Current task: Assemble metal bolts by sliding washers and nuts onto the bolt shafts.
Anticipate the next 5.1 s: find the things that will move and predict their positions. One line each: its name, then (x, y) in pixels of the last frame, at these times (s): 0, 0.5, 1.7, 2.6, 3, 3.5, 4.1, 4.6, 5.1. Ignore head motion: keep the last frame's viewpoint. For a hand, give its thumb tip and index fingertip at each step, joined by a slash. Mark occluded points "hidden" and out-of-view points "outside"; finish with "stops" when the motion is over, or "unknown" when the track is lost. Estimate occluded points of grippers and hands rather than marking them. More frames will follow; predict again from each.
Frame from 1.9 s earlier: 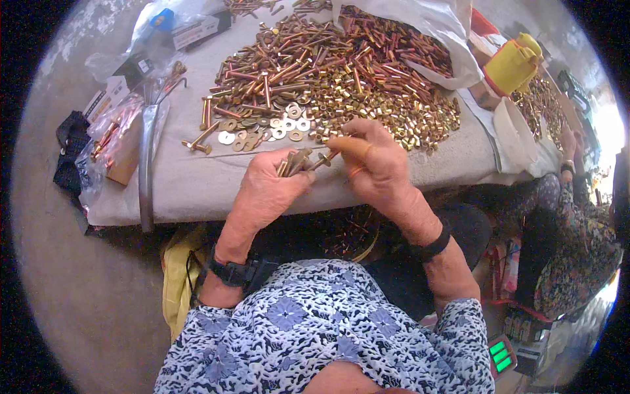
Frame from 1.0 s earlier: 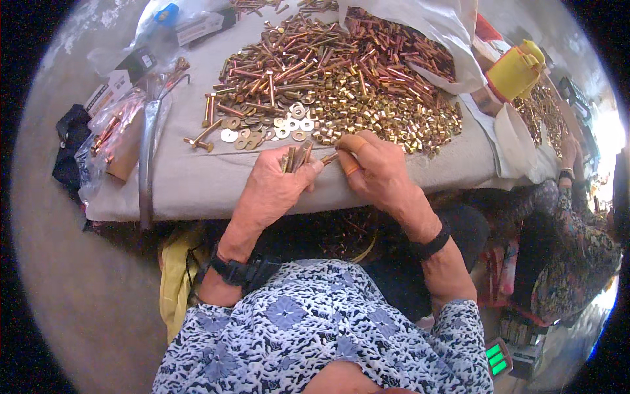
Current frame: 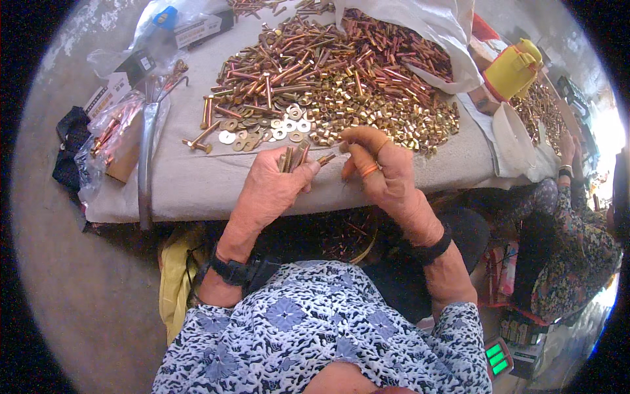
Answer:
small brass nut: (345, 148) (338, 158) (339, 161) (336, 165) (335, 167) (340, 164) (334, 149) (334, 153) (338, 158)
right hand: (348, 153)/(345, 138) (338, 166)/(336, 155) (349, 166)/(334, 145) (336, 164)/(338, 160) (340, 164)/(343, 155) (346, 156)/(352, 154) (347, 146)/(342, 125) (338, 155)/(336, 148) (345, 154)/(349, 155)

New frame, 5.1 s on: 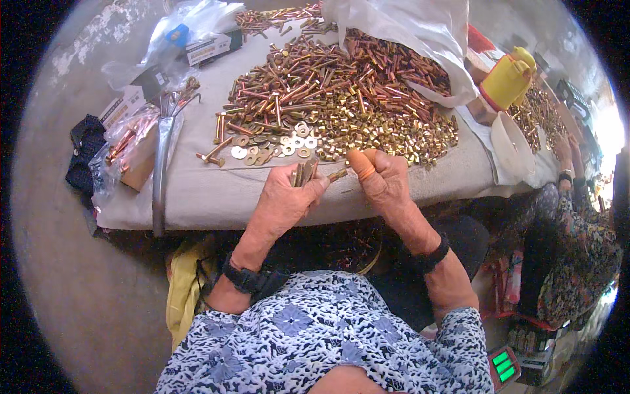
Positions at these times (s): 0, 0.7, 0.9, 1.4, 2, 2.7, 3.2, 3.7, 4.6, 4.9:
bunch of metal bolts: (304, 174) (305, 177) (304, 178) (287, 179) (289, 176) (293, 172) (288, 170) (284, 167) (287, 171) (289, 172)
small brass nut: (343, 172) (342, 179) (345, 189) hidden hidden hidden hidden hidden hidden hidden
copper-colored metal sleeve: hidden hidden hidden hidden hidden hidden hidden (387, 98) (364, 128) (355, 142)
left hand: (327, 181)/(318, 186) (329, 187)/(322, 191) (325, 189)/(321, 194) (308, 186)/(311, 183) (308, 181)/(312, 176) (311, 178)/(309, 184) (311, 172)/(315, 173) (308, 169)/(310, 175) stops
right hand: (349, 168)/(353, 169) (345, 173)/(348, 170) (345, 156)/(348, 146) (319, 161)/(319, 152) (321, 163)/(324, 156) (320, 168)/(320, 157) (391, 112)/(388, 97) (391, 113)/(389, 101) (375, 123)/(368, 114) (367, 136)/(356, 125)

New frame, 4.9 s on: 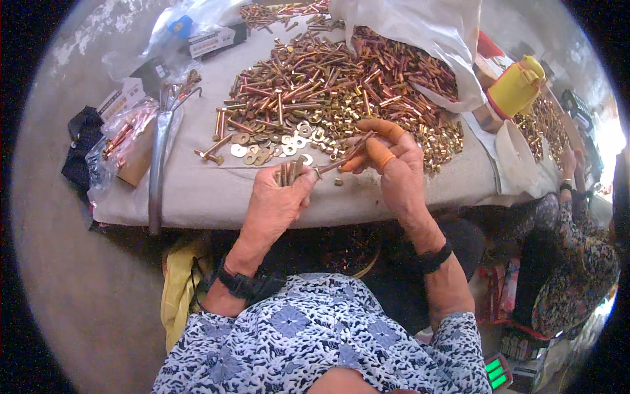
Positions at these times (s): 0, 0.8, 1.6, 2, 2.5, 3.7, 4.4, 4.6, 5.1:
bunch of metal bolts: (289, 172) (287, 170) (296, 173) (295, 173) (297, 174) (298, 180) (303, 185) (297, 181) (292, 179)
copper-colored metal sleeve: (358, 145) (325, 166) (330, 172) (333, 170) (332, 171) (332, 175) (336, 172) (333, 165) (322, 165)
left hand: (314, 172)/(313, 180) (313, 175)/(312, 178) (318, 179)/(314, 182) (317, 179)/(315, 185) (318, 181)/(315, 184) (318, 186)/(316, 184) (318, 190)/(310, 177) (315, 188)/(307, 175) (315, 183)/(312, 182)
right hand: (372, 139)/(360, 126) (353, 167)/(352, 167) (348, 170)/(346, 158) (355, 167)/(352, 156) (348, 172)/(348, 160) (350, 172)/(346, 166) (355, 174)/(343, 160) (353, 163)/(344, 151) (327, 173)/(324, 164)

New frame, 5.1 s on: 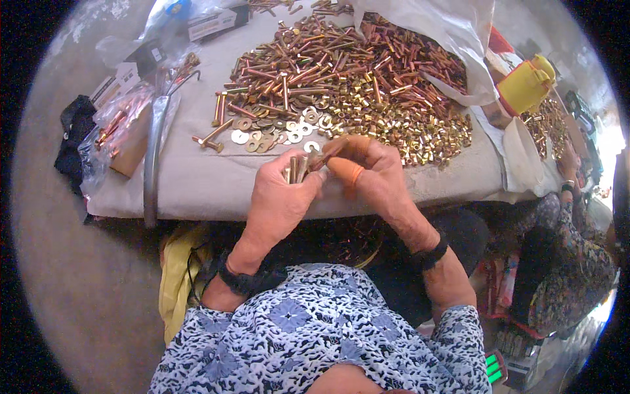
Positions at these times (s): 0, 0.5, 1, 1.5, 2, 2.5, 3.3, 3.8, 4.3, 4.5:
bunch of metal bolts: (297, 168) (300, 170) (299, 170) (304, 173) (308, 175) (311, 175) (287, 169) (294, 170) (300, 172) (302, 171)
copper-colored metal sleeve: (330, 154) (392, 124) (380, 136) (375, 143) (368, 150) (362, 157) (322, 159) (328, 163) (335, 167) (336, 169)
left hand: (323, 173)/(319, 172) (323, 173)/(321, 175) (321, 173)/(320, 173) (322, 178)/(319, 173) (326, 179)/(322, 180) (325, 181)/(318, 184) (309, 175)/(308, 173) unknown
right hand: (336, 163)/(332, 152) (398, 121)/(387, 122) (384, 131)/(385, 128) (375, 165)/(361, 146) (354, 170)/(355, 145) (381, 152)/(377, 139) (333, 155)/(335, 146) (343, 166)/(349, 160) (358, 157)/(356, 148) (361, 165)/(355, 155)

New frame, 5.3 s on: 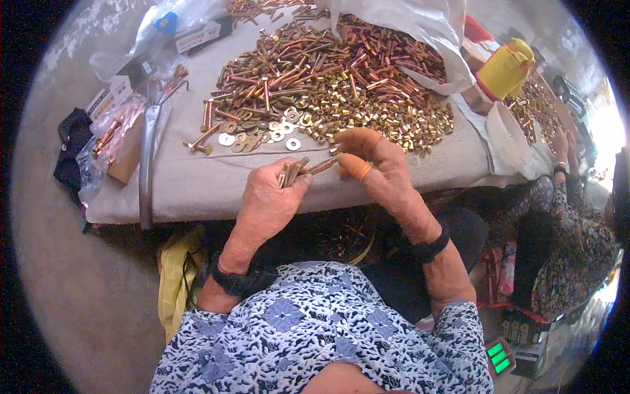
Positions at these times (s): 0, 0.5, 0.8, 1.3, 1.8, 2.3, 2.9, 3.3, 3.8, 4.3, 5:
bunch of metal bolts: (292, 172) (291, 174) (293, 173) (270, 160) (285, 170) (290, 170) (291, 171) (282, 172) (274, 173) (266, 163) (289, 165)
copper-colored metal sleeve: (321, 167) (322, 168) (324, 166) (304, 148) (319, 164) (324, 164) (327, 169) (320, 170) (319, 184) hidden hidden
small brass nut: (337, 159) (338, 159) (342, 155) (317, 133) (334, 154) (340, 156) (341, 162) (331, 161) (339, 184) hidden hidden
left hand: (307, 180)/(304, 179) (309, 178)/(307, 180) (312, 177)/(309, 180) (296, 159)/(296, 160) (309, 174)/(309, 173) (313, 175)/(313, 177) (315, 178)/(316, 176) (310, 180)/(311, 174) (301, 177)/(302, 169) (286, 167)/(288, 173) (306, 173)/(304, 180)
right hand: (343, 152)/(344, 159) (345, 151)/(348, 156) (356, 137)/(348, 125) (370, 141)/(359, 134) (350, 147)/(351, 158) (348, 154)/(351, 150) (355, 145)/(358, 160) (351, 157)/(346, 146) (341, 141)/(338, 139) (308, 156)/(307, 149) (333, 146)/(332, 138)

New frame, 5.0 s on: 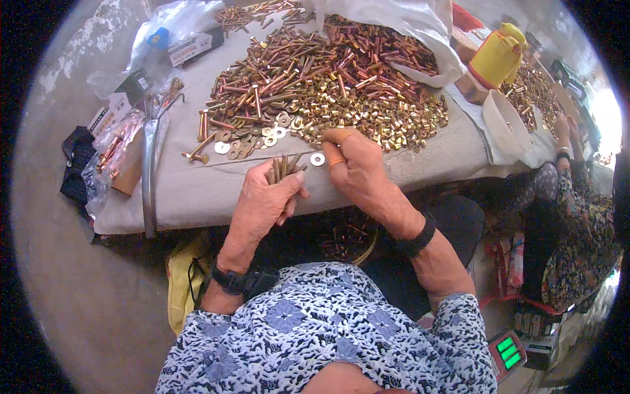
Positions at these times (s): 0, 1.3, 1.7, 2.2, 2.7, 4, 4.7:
bunch of metal bolts: (283, 168) (290, 126) (292, 113) (288, 117) (271, 114) (292, 119) (297, 124)
left hand: (301, 174)/(300, 182) (308, 136)/(302, 139) (305, 125)/(297, 124) (302, 119)/(305, 127) (284, 115)/(281, 119) (310, 126)/(304, 137) (313, 134)/(310, 141)
right hand: (326, 146)/(325, 139) (327, 140)/(326, 121) (328, 128)/(331, 119) (328, 124)/(331, 122) (368, 96)/(370, 92) (365, 125)/(360, 111) (359, 110)/(363, 86)

